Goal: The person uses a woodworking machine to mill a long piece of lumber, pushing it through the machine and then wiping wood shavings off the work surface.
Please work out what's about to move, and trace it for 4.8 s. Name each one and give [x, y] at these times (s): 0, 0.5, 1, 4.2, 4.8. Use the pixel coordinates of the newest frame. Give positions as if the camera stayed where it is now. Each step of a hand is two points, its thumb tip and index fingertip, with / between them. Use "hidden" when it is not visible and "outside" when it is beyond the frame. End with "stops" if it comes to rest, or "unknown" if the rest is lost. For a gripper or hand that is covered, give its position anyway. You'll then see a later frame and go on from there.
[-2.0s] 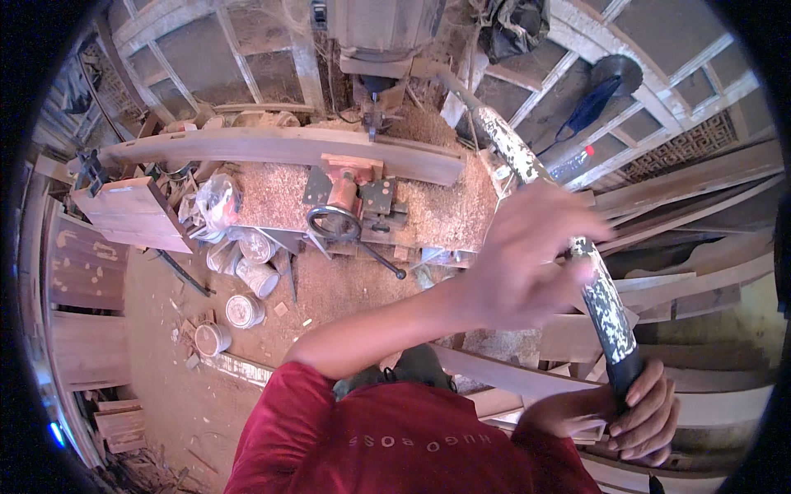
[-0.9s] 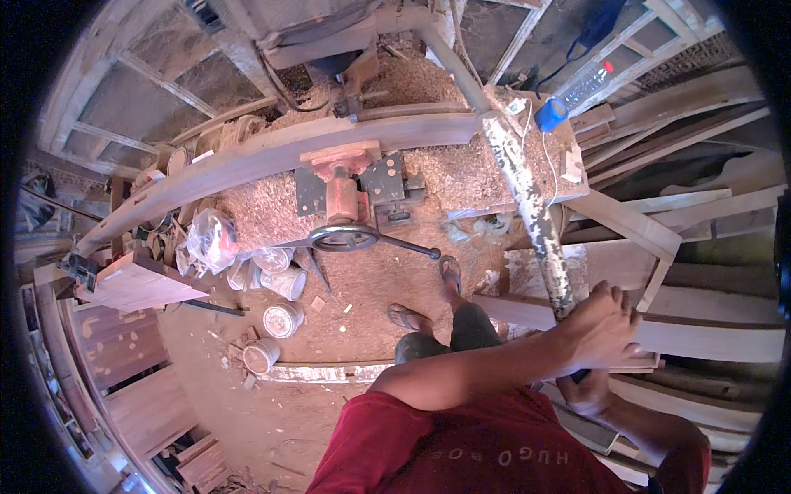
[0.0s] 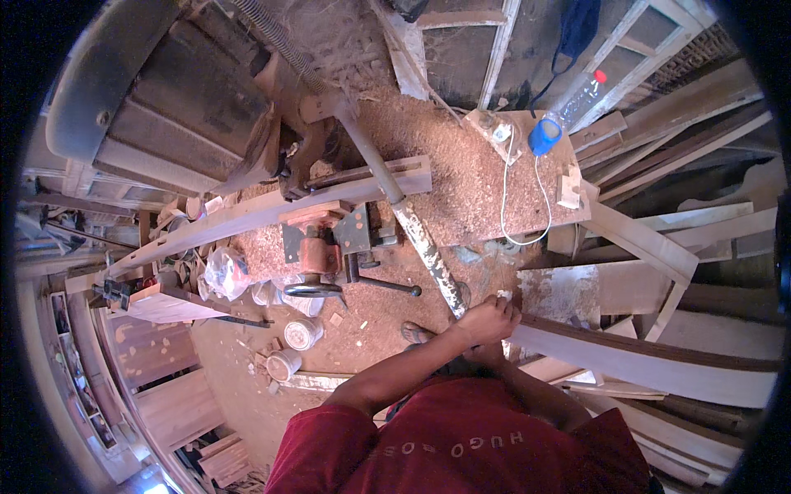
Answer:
long metal press lever with chipped paint: [414, 230] [403, 212] [451, 229] hidden hidden
black table lever with ball knob: [392, 285] [392, 285] [392, 285] [387, 264] [385, 285]
left hand: [507, 325]/[508, 312] [492, 304]/[490, 296] [446, 329]/[447, 317] [379, 266]/[391, 264] [382, 269]/[408, 259]
right hand: [462, 345]/[469, 329] [454, 315]/[461, 297] [483, 380]/[494, 363] unknown

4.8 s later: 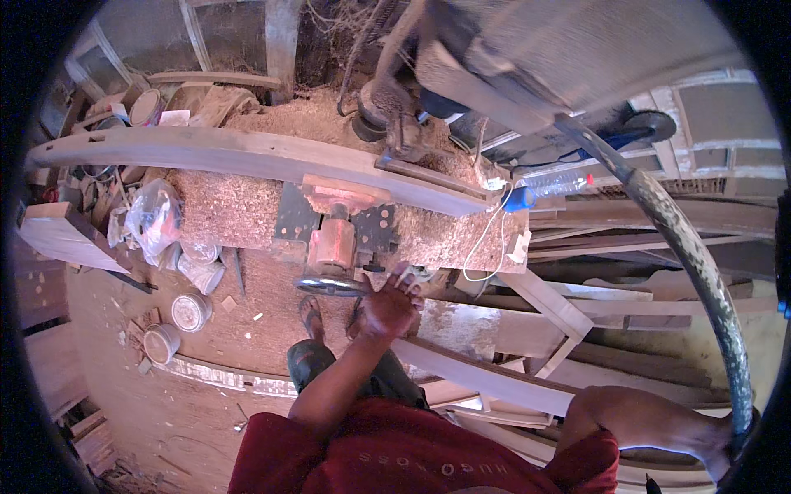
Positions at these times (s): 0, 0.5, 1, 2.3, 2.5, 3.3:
long metal press lever with chipped paint: hidden [625, 266] [545, 290] [447, 254] [427, 243] [385, 221]
left hand: [366, 271]/[406, 269] [676, 448]/[688, 423] [616, 431]/[599, 413] [509, 384]/[512, 368] [488, 375]/[497, 360] [450, 335]/[453, 322]

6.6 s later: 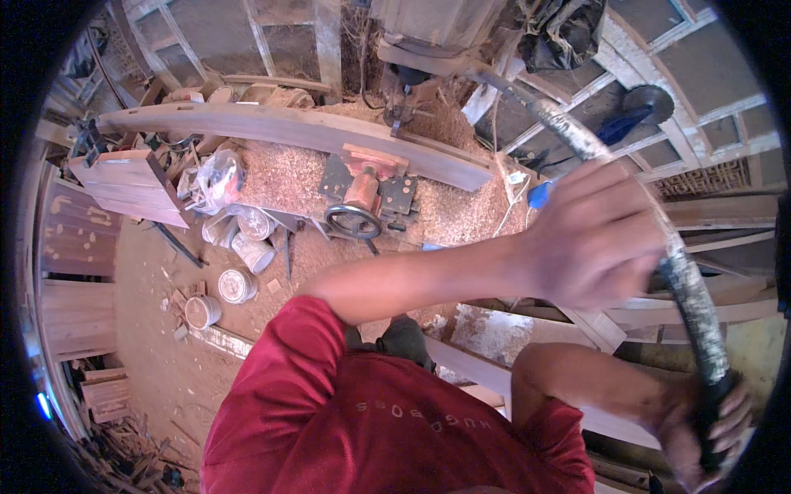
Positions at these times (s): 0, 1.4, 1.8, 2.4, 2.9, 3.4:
long metal press lever with chipped paint: [649, 204] [488, 224] [449, 216] [413, 208] [398, 206] [426, 199]
left hand: [633, 266]/[639, 257] [542, 387]/[552, 361] [499, 363]/[510, 341] [468, 324]/[475, 314] [454, 306]/[458, 295] [467, 305]/[477, 297]

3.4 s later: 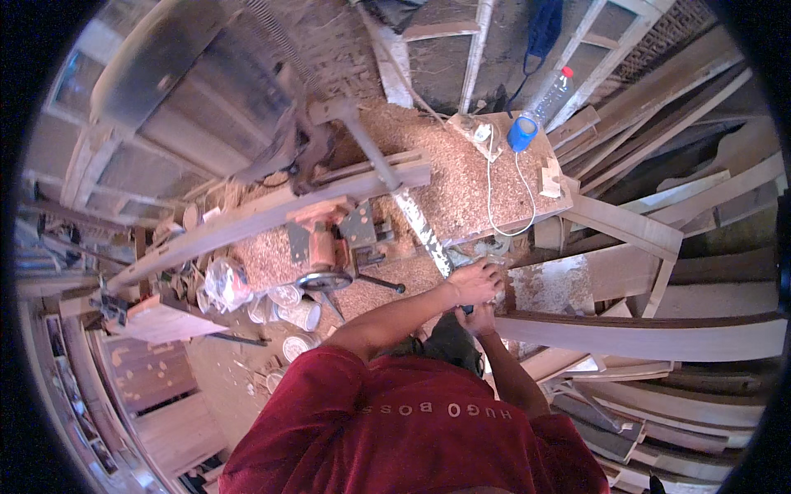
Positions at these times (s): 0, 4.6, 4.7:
left hand: [489, 290]/[497, 278] [426, 290]/[427, 291] [430, 290]/[432, 289]

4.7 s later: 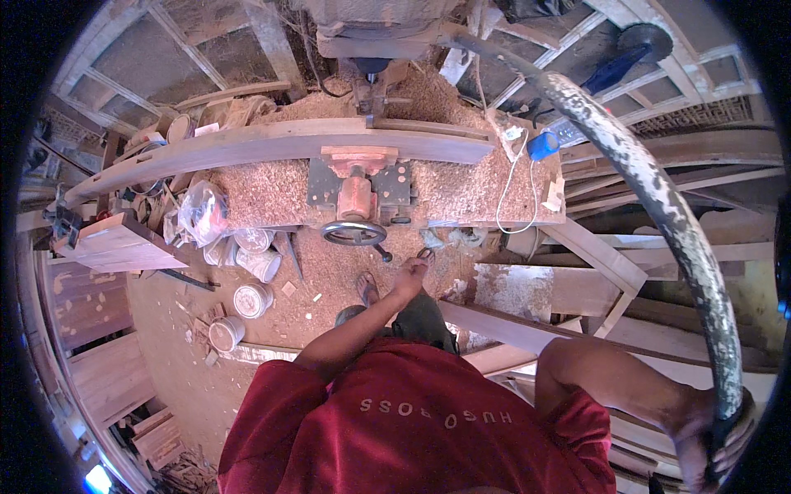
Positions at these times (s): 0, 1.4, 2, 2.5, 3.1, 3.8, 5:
long metal press lever with chipped paint: hidden [530, 224] [444, 197] [407, 190] [383, 185] [437, 173] hidden
left hand: [425, 266]/[425, 265] [622, 404]/[634, 354] [529, 338]/[539, 319] [494, 309]/[501, 296] [471, 283]/[477, 271] [488, 300]/[501, 288] [376, 217]/[409, 213]

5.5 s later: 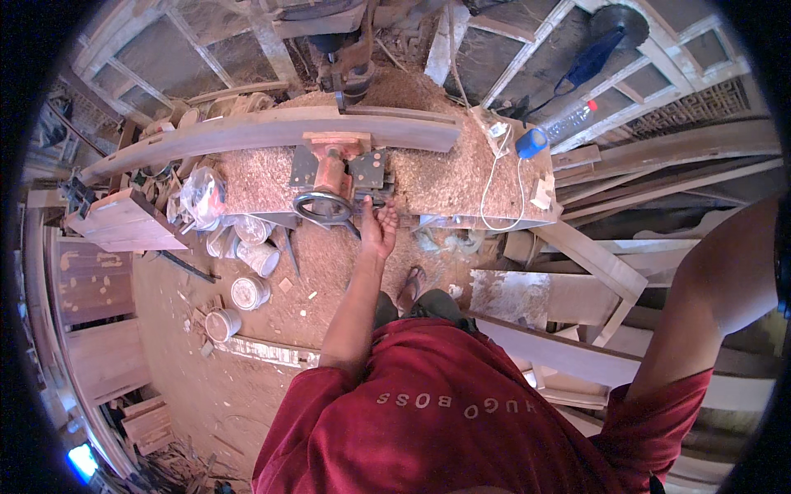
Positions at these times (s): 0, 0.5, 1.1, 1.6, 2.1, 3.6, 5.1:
long metal press lever with chipped paint: hidden [604, 177] [437, 159] [576, 186] [655, 110] [622, 127] [685, 149]
black table lever with ball knob: [353, 230] [357, 229] [365, 230] [368, 234] [388, 238] [386, 231] [388, 227]
long piece of lumber with slot: [257, 130] [257, 130] [257, 130] [266, 126] [269, 123] [236, 134] [259, 128]
left hand: [362, 197]/[382, 206] [370, 229]/[390, 239] [371, 255]/[366, 251] [387, 238]/[381, 243] [403, 240]/[402, 245] [412, 233]/[417, 241] [423, 228]/[423, 239]

